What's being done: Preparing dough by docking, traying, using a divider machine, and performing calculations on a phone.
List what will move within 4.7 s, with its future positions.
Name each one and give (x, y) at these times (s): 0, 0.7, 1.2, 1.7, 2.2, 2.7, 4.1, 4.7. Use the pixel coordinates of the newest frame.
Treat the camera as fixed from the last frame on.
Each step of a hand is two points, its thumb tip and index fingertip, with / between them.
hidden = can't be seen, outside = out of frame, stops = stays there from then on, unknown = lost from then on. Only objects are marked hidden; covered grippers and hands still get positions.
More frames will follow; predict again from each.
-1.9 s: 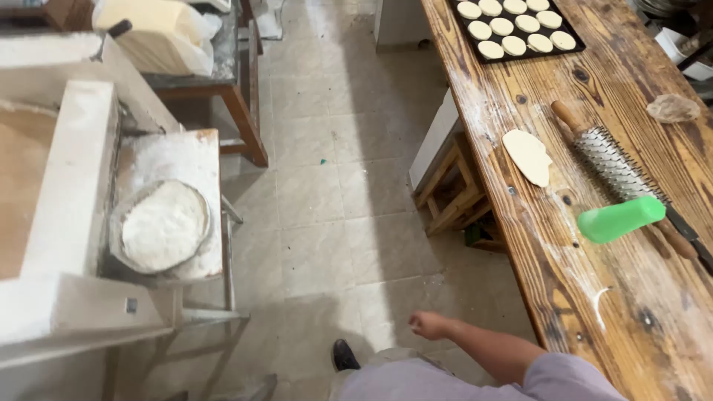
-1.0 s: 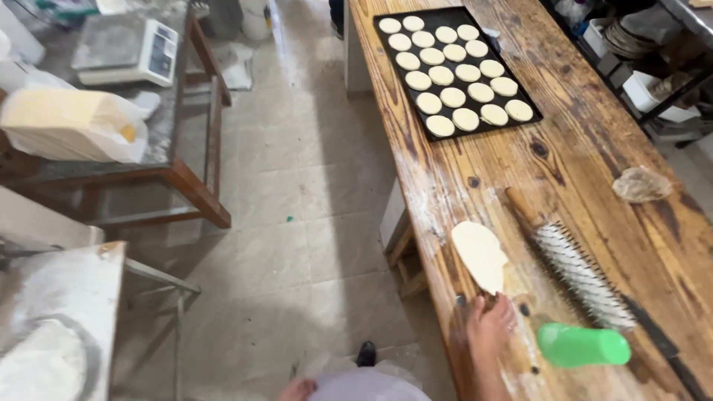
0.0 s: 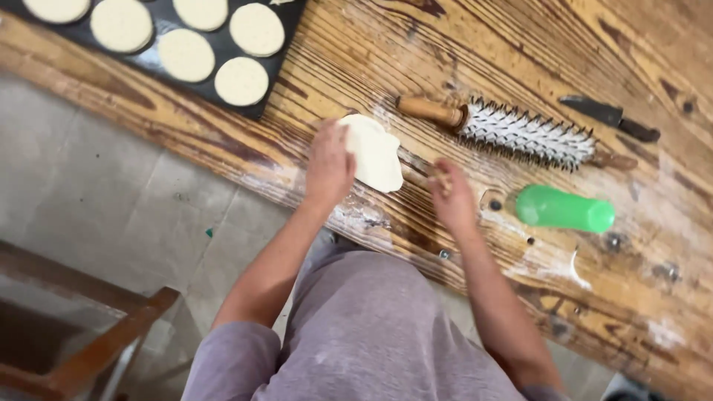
flat piece of dough: (373, 153) (379, 161) (357, 142) (357, 142) (357, 142) (357, 142) (397, 26) (454, 74)
spiked docking roller with wooden handles: (526, 135) (526, 135) (526, 137) (510, 152) (392, 151) (329, 82) (508, 141) (510, 220)
green plastic cup: (564, 209) (558, 214) (622, 244) stops
left hand: (352, 158)/(351, 131) (381, 133)/(379, 109) (431, 129)/(451, 91) (411, 163)/(417, 165) (331, 216)/(324, 207) (265, 159)/(251, 153) outside (451, 49)/(441, 40)
right hand: (430, 182)/(439, 160) (552, 220)/(575, 204) (626, 249)/(661, 234) (578, 203)/(629, 174) (469, 80)/(458, 77) (424, 20)/outside (522, 227)/(525, 231) (479, 282)/(487, 279)

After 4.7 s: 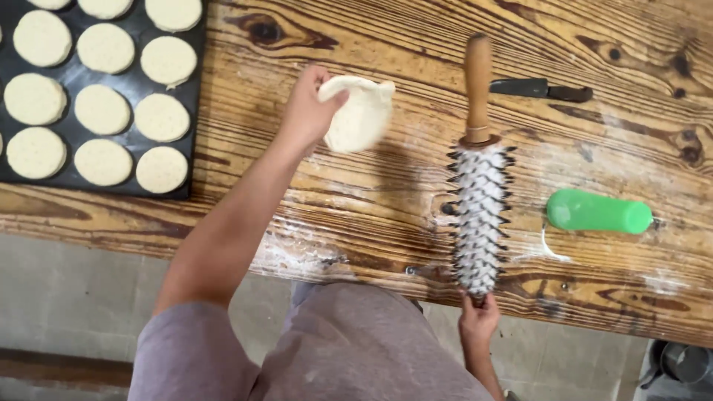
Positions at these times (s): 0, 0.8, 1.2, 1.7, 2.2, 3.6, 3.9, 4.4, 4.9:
flat piece of dough: (359, 114) (356, 158) (356, 158) (356, 158) (356, 158) (356, 158) (427, 119) (416, 151) (404, 182)
spiked docking roller with wooden handles: (480, 217) (377, 193) (384, 141) (381, 135) (387, 220) (446, 172) (471, 173) (453, 186) (448, 213)
left hand: (345, 94)/(331, 89) (289, 165)/(279, 152) (291, 119)/(286, 128) (286, 114)/(284, 120) (296, 201)/(286, 212) (392, 179)/(392, 165) (422, 128)/(433, 118) (401, 129)/(425, 128) (393, 170)/(399, 168)
right hand: (463, 290)/(470, 284) (455, 198)/(459, 194) (465, 137)/(473, 152) (465, 124)/(475, 138) (462, 205)/(473, 219) (476, 250)/(454, 260) (499, 251)/(476, 267) (492, 259)/(473, 277) (498, 279)/(485, 302)

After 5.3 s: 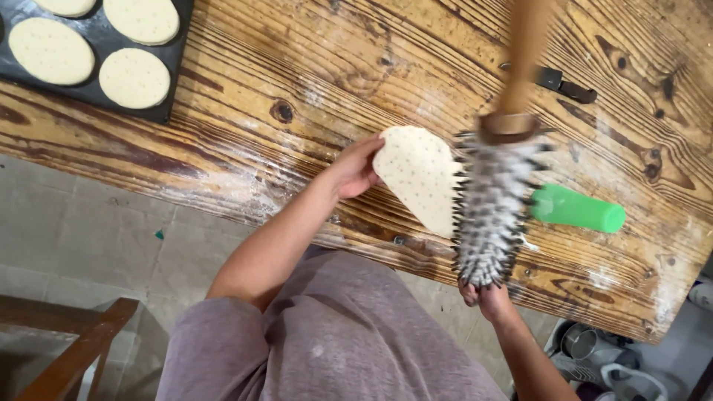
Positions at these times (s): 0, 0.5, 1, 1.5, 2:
flat piece of dough: (421, 176) (403, 97) (337, 99) stops
spiked docking roller with wooden handles: (495, 206) (544, 84) (462, 55) (455, 39) (455, 39)
green plastic cup: (577, 208) (577, 208) (577, 208) (579, 207) (442, 107)
left hand: (386, 138)/(394, 136) (370, 87)/(376, 79) (307, 129)/(303, 99) (295, 127)/(293, 107) (275, 178)/(282, 170)
right hand: (471, 275)/(471, 290) (538, 181)/(511, 200) (506, 135)/(494, 150) (600, 204)/(644, 204) (435, 133)/(467, 94)

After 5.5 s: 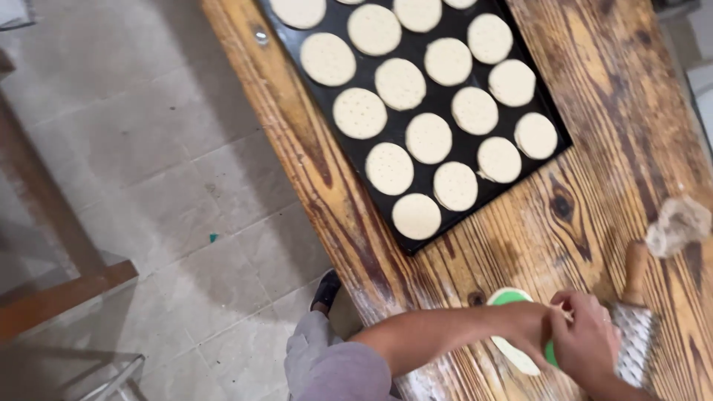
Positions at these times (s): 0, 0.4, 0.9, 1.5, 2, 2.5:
flat piece of dough: (515, 352) (515, 352) (515, 352) (515, 352) (541, 342) (560, 359)
green plastic cup: (529, 323) (528, 333) (512, 322) (535, 340) outside outside
left hand: (552, 373)/(568, 342) (541, 389)/(556, 364) (550, 380)/(554, 358) (519, 363)/(541, 315) (513, 341)/(532, 323) (541, 383)/(548, 376)
right hand: (551, 313)/(548, 307) (562, 327)/(563, 316) (547, 329)/(553, 318) (532, 355)/(559, 333) outside outside

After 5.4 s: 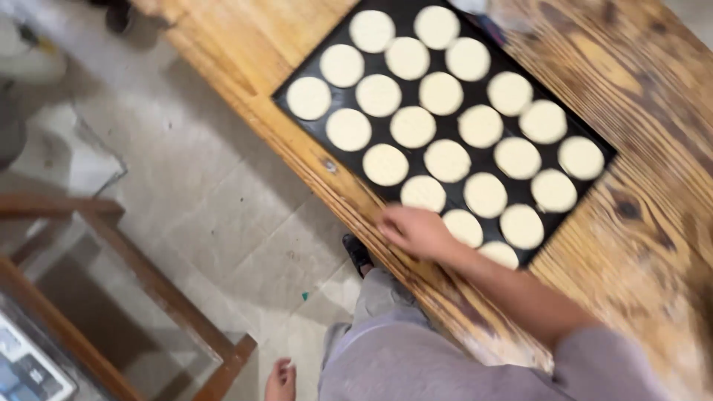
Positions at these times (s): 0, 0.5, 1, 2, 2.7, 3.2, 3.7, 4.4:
left hand: (294, 364)/(291, 358) (362, 337)/(357, 323) outside outside outside outside outside outside
right hand: (381, 227)/(380, 227) (615, 395)/(639, 396) (633, 373)/(645, 374) outside outside outside outside outside

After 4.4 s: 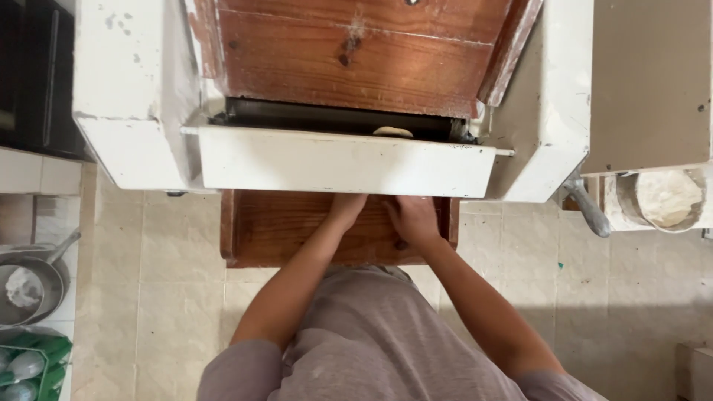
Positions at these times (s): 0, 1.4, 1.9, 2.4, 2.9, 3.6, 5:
flat piece of dough: (392, 133) (391, 119) (367, 206) (358, 207) (393, 68) (376, 135) (383, 75)
left hand: (374, 174)/(363, 164) (360, 193)/(362, 195) (367, 206)/(364, 204) (321, 205)/(328, 210) (326, 201)/(321, 213) (361, 205)/(358, 205) (324, 194)/(322, 212)
right hand: (385, 207)/(389, 191) (421, 105)/(420, 96) (382, 213)/(379, 200) (356, 220)/(368, 196) (395, 70)/(402, 40) (391, 216)/(382, 200) (402, 80)/(398, 61)

